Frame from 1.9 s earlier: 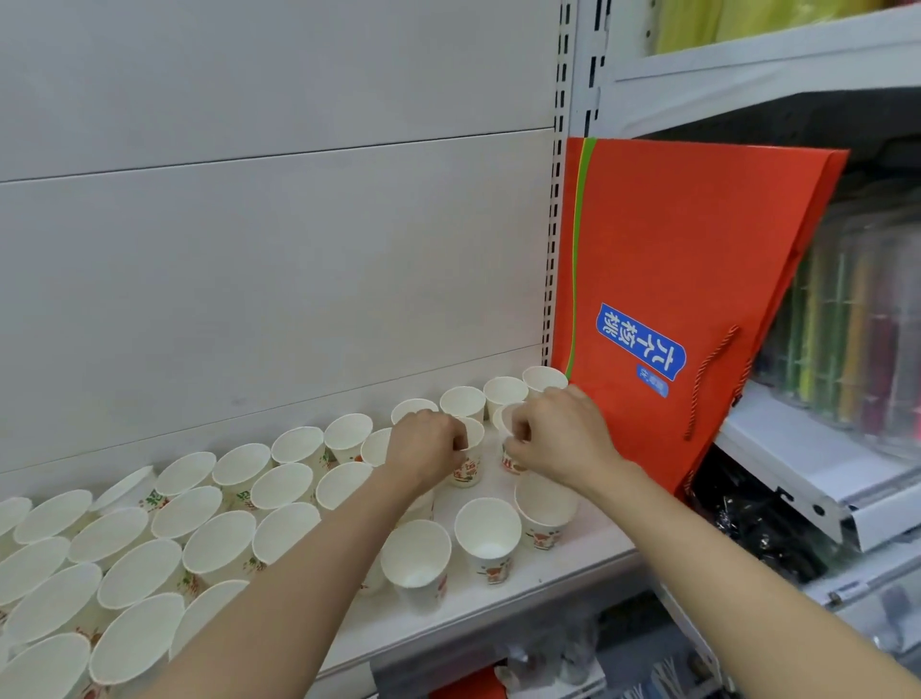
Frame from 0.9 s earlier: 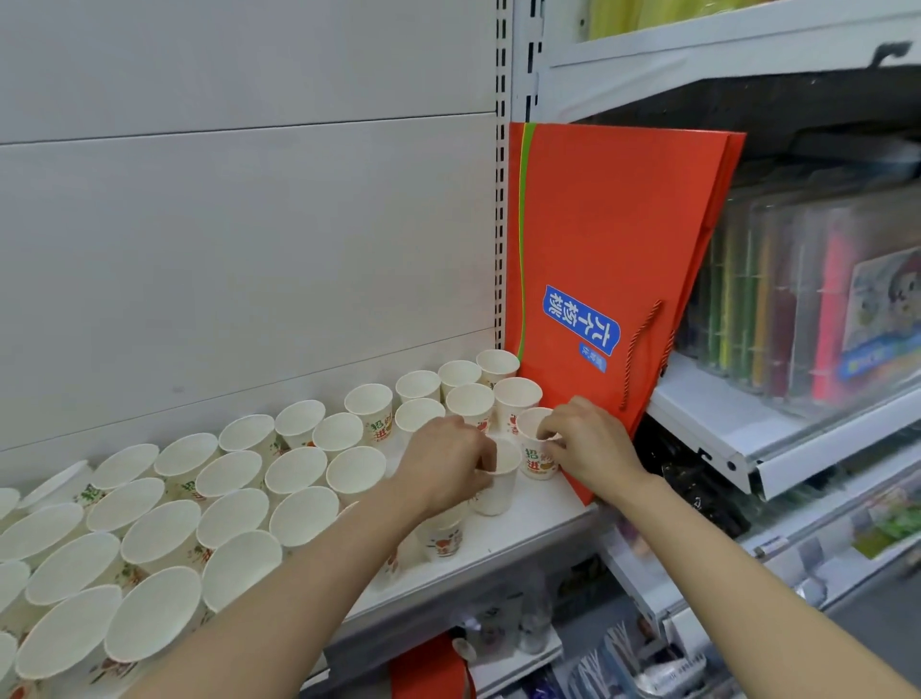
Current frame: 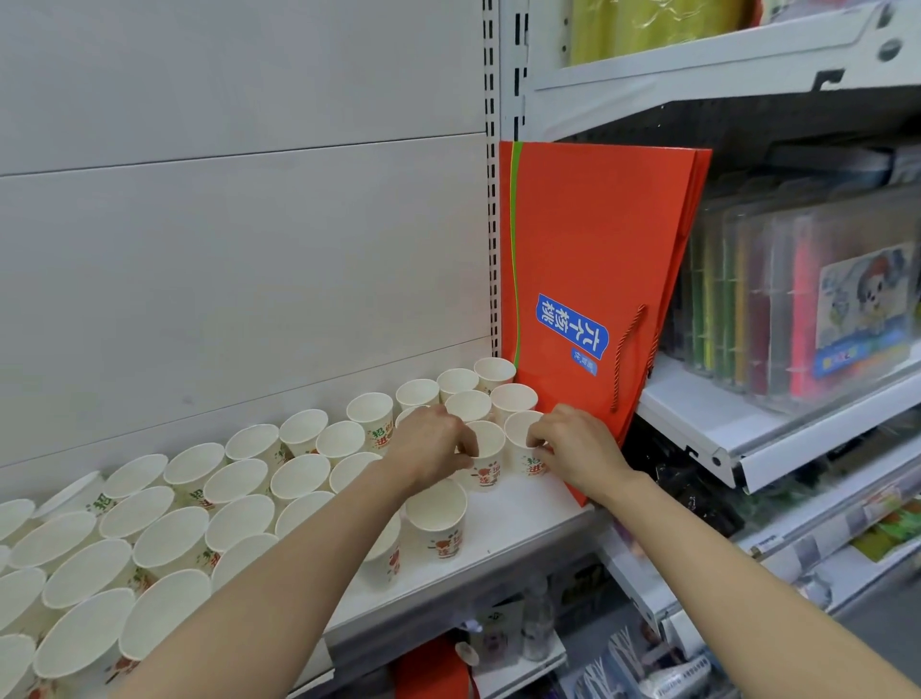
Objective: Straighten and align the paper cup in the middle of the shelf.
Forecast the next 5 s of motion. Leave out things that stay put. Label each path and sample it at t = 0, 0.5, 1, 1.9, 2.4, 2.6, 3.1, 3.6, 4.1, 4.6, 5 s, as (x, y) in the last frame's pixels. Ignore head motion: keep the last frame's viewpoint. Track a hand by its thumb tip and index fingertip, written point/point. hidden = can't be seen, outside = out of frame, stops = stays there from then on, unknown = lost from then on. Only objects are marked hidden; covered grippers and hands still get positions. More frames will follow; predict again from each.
white printed paper cup: (436, 519) (436, 519) (436, 519) (548, 481) (553, 481) (552, 487) (559, 473) stops
white printed paper cup: (381, 552) (381, 552) (381, 552) (493, 503) (508, 494) (501, 486) stops
white printed paper cup: (341, 441) (341, 441) (341, 441) (341, 441) (341, 441) (341, 441) (341, 441) (345, 446) (378, 458) (386, 453) (376, 454)
white printed paper cup: (354, 473) (354, 473) (354, 473) (354, 473) (354, 473) (359, 477) (372, 487) (380, 473) (422, 481) (430, 467) (429, 452)
left hand: (475, 453)/(479, 444) (483, 454)/(483, 438) (411, 447)/(414, 445) (488, 498)/(485, 493) (508, 501)/(500, 473) (391, 468)/(390, 456) (357, 486)/(361, 475) (332, 446)/(339, 437) (380, 463)/(383, 455) (380, 461)/(387, 451) (334, 553)/(314, 525)
right hand: (543, 445)/(537, 447) (539, 444)/(534, 445) (489, 482)/(487, 466) (568, 496)/(564, 488) (560, 496)/(561, 476) (531, 467)/(531, 458) (428, 432)/(423, 433) (393, 490)/(379, 471) (441, 473)/(432, 481) (439, 466)/(441, 470) (406, 495)/(409, 491)

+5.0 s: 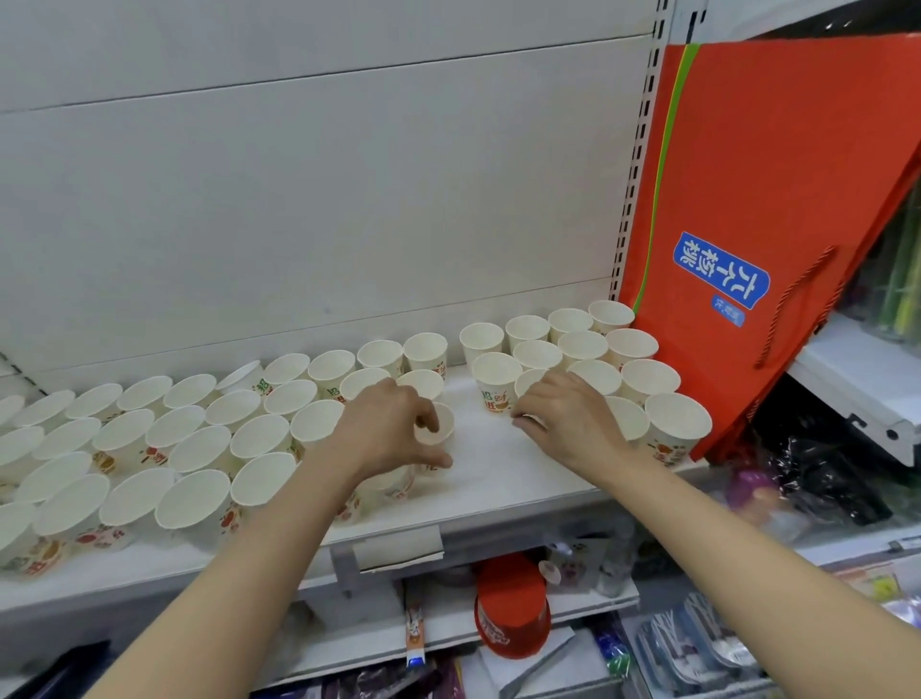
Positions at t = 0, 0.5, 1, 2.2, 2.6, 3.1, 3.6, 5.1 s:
white printed paper cup: (433, 435) (512, 426) (552, 441) hidden hidden hidden hidden (562, 424)
white printed paper cup: (389, 484) (389, 484) (389, 484) (493, 425) (498, 425) (496, 425) (488, 414) (505, 457)
white printed paper cup: (420, 386) (420, 386) (420, 386) (420, 386) (423, 400) (424, 408) (425, 417) (493, 409)
left hand: (451, 458)/(433, 432) (518, 460)/(512, 443) (529, 452)/(531, 426) (496, 438)/(490, 429) (423, 415)/(416, 395) (476, 373)/(484, 374) (471, 372)/(483, 355) (483, 432)/(490, 425)
right hand: (518, 421)/(521, 417) (527, 458)/(532, 449) (565, 457)/(570, 452) (507, 451)/(508, 445) (510, 431)/(506, 432) (515, 443)/(512, 441) (515, 428)/(506, 428) (518, 473)/(519, 465)

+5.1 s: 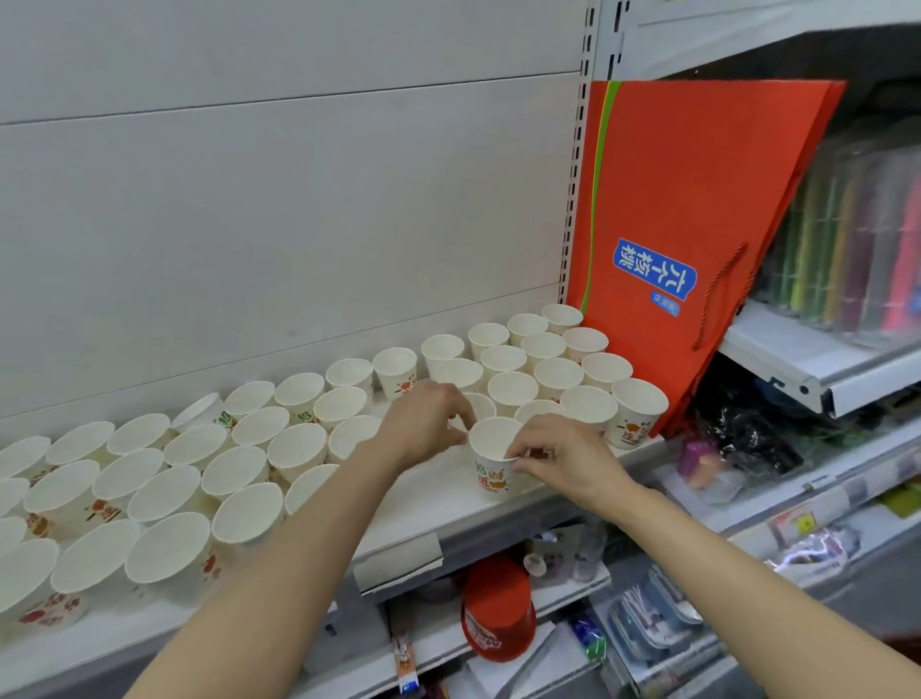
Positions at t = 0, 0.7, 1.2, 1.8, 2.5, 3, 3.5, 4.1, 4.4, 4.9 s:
white printed paper cup: (354, 438) (354, 438) (354, 438) (354, 438) (392, 451) (407, 440) (410, 419) (409, 405) (410, 402) (408, 392)
white printed paper cup: (309, 490) (309, 490) (309, 490) (309, 490) (309, 490) (309, 490) (309, 490) (309, 490) (329, 500) (394, 460)
left hand: (467, 435)/(474, 427) (466, 427)/(470, 421) (372, 395)/(383, 387) (340, 434)/(340, 429) (392, 414)/(392, 416) (396, 407)/(410, 404) (396, 419)/(402, 405) (402, 403)/(404, 394) (336, 503)/(327, 475) (380, 456)/(383, 454)
right hand: (508, 467)/(509, 459) (506, 479)/(508, 472) (474, 400)/(473, 401) (419, 368)/(419, 364) (409, 438)/(401, 424) (433, 415)/(428, 414) (419, 414)/(420, 410) (417, 404)/(420, 402) (438, 396)/(436, 401) (421, 423)/(416, 416)

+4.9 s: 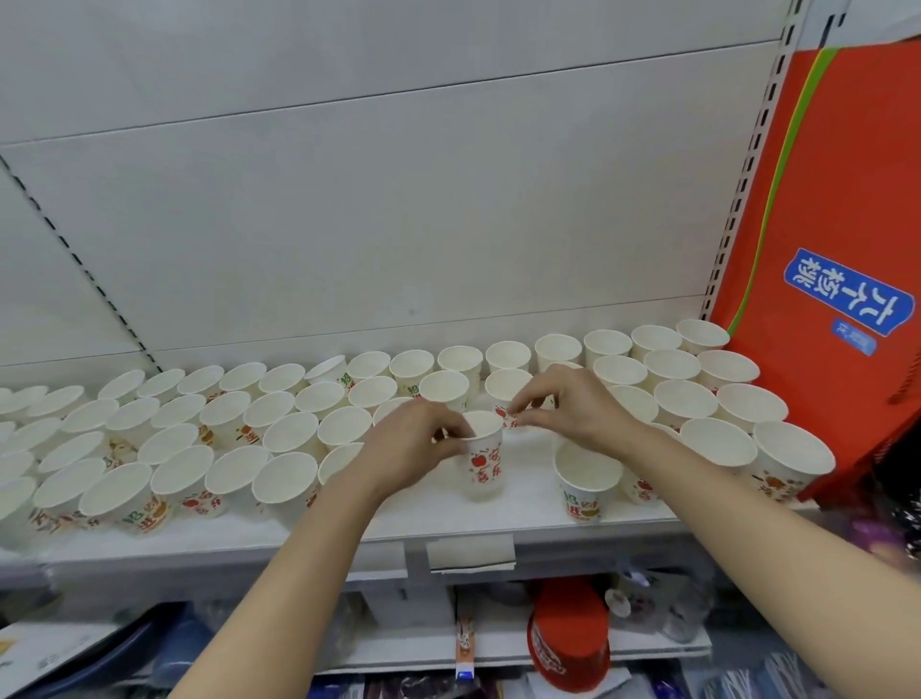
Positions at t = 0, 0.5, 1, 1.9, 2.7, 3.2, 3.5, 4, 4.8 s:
white printed paper cup: (481, 451) (515, 436) (515, 432) (512, 425) stops
white printed paper cup: (443, 391) (449, 399) (454, 407) (444, 474) (439, 466) (428, 470) (437, 469) (453, 396) (463, 361)
white printed paper cup: (459, 362) (459, 362) (459, 362) (457, 371) (466, 354) (519, 483) stops
left hand: (469, 444)/(472, 442) (477, 411)/(481, 395) (441, 407)/(443, 406) (437, 474)/(436, 466) (428, 465)/(431, 461) (417, 469)/(417, 469) (427, 463)/(429, 460) (448, 382)/(451, 380) (409, 346)/(416, 338)
right hand: (515, 420)/(511, 413) (535, 430)/(531, 425) (528, 438)/(524, 433) (467, 368)/(462, 359) (478, 349)/(475, 344) (530, 493)/(532, 488) (527, 517)/(529, 506) (493, 420)/(500, 389) (480, 399)/(474, 385)

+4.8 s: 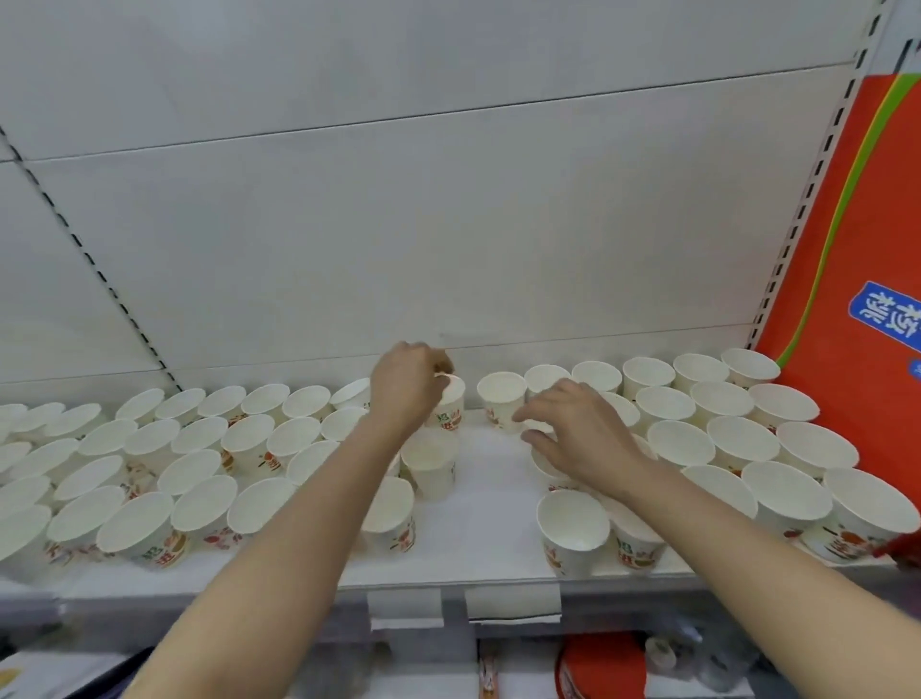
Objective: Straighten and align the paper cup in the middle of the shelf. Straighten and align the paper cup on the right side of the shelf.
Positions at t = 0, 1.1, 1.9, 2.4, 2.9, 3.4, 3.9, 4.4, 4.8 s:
white printed paper cup: (430, 463) (484, 434) (496, 419) stops
white printed paper cup: (389, 516) (389, 516) (389, 516) (436, 481) (498, 489) (492, 473) stops
white printed paper cup: hidden hidden (379, 458) (396, 476) (432, 478) (443, 476) (438, 466) stops
white printed paper cup: hidden (318, 534) (318, 534) (318, 534) (318, 534) (318, 534) (318, 534) (307, 524) (446, 523)
white printed paper cup: hidden hidden hidden hidden hidden (309, 511) (270, 514) (274, 513) (347, 524)
left hand: (444, 373)/(451, 365) (444, 443)/(443, 432) (356, 472)/(358, 465) (399, 468)/(403, 465) (415, 491)/(421, 476) (439, 479)/(442, 470) (246, 530)/(254, 510) (253, 513)/(252, 516) (318, 532)/(301, 533)
right hand: (523, 434)/(516, 419) (497, 434)/(494, 434) (418, 502)/(416, 489) (450, 495)/(449, 486) (506, 495)/(502, 485) (508, 473)/(498, 472) (363, 547)/(358, 537) (327, 536)/(326, 528) (445, 543)/(451, 538)

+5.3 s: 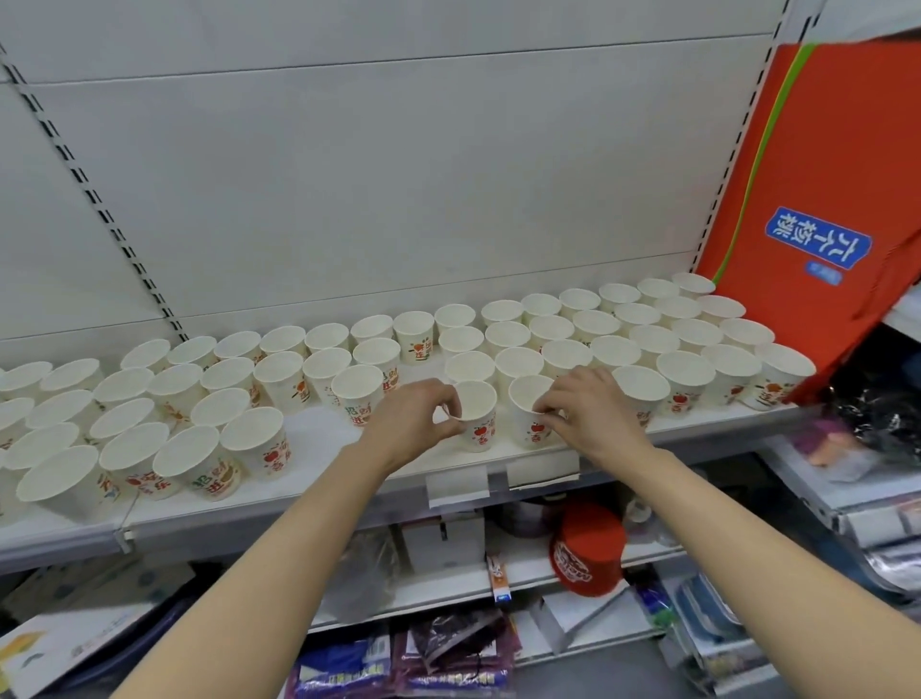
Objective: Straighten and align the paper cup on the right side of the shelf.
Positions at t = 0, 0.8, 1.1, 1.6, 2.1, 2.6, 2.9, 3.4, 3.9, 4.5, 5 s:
white printed paper cup: (531, 409) (536, 414) (543, 424) (543, 424) (543, 424) (543, 424) (543, 424) (543, 424) (543, 424) (543, 424) hidden
white printed paper cup: (377, 359) (377, 359) (377, 359) (377, 359) (374, 353) (407, 366) (420, 361) (416, 359) (416, 359) (417, 357) (363, 363)
white printed paper cup: (358, 393) (358, 393) (358, 393) (358, 393) (357, 393) (367, 387) (382, 371) (373, 370) (373, 370) (379, 365) (321, 366)
left hand: (468, 425)/(457, 415) (492, 424)/(482, 400) (354, 360)/(359, 361) (367, 326)/(383, 327) (374, 385)/(363, 374) (360, 380)/(360, 383) (376, 377)/(372, 377) (371, 331)/(382, 328) (377, 326)/(383, 320) (377, 377)/(376, 371) (272, 419)/(261, 414)
right hand: (539, 425)/(539, 416) (527, 396)/(533, 393) (468, 348)/(473, 350) (430, 328)/(418, 323) (392, 358)/(384, 347) (423, 361)/(420, 362) (435, 359)/(431, 365) (452, 321)/(439, 322) (440, 324)/(425, 323) (438, 356)/(433, 360) (373, 376)/(374, 378)

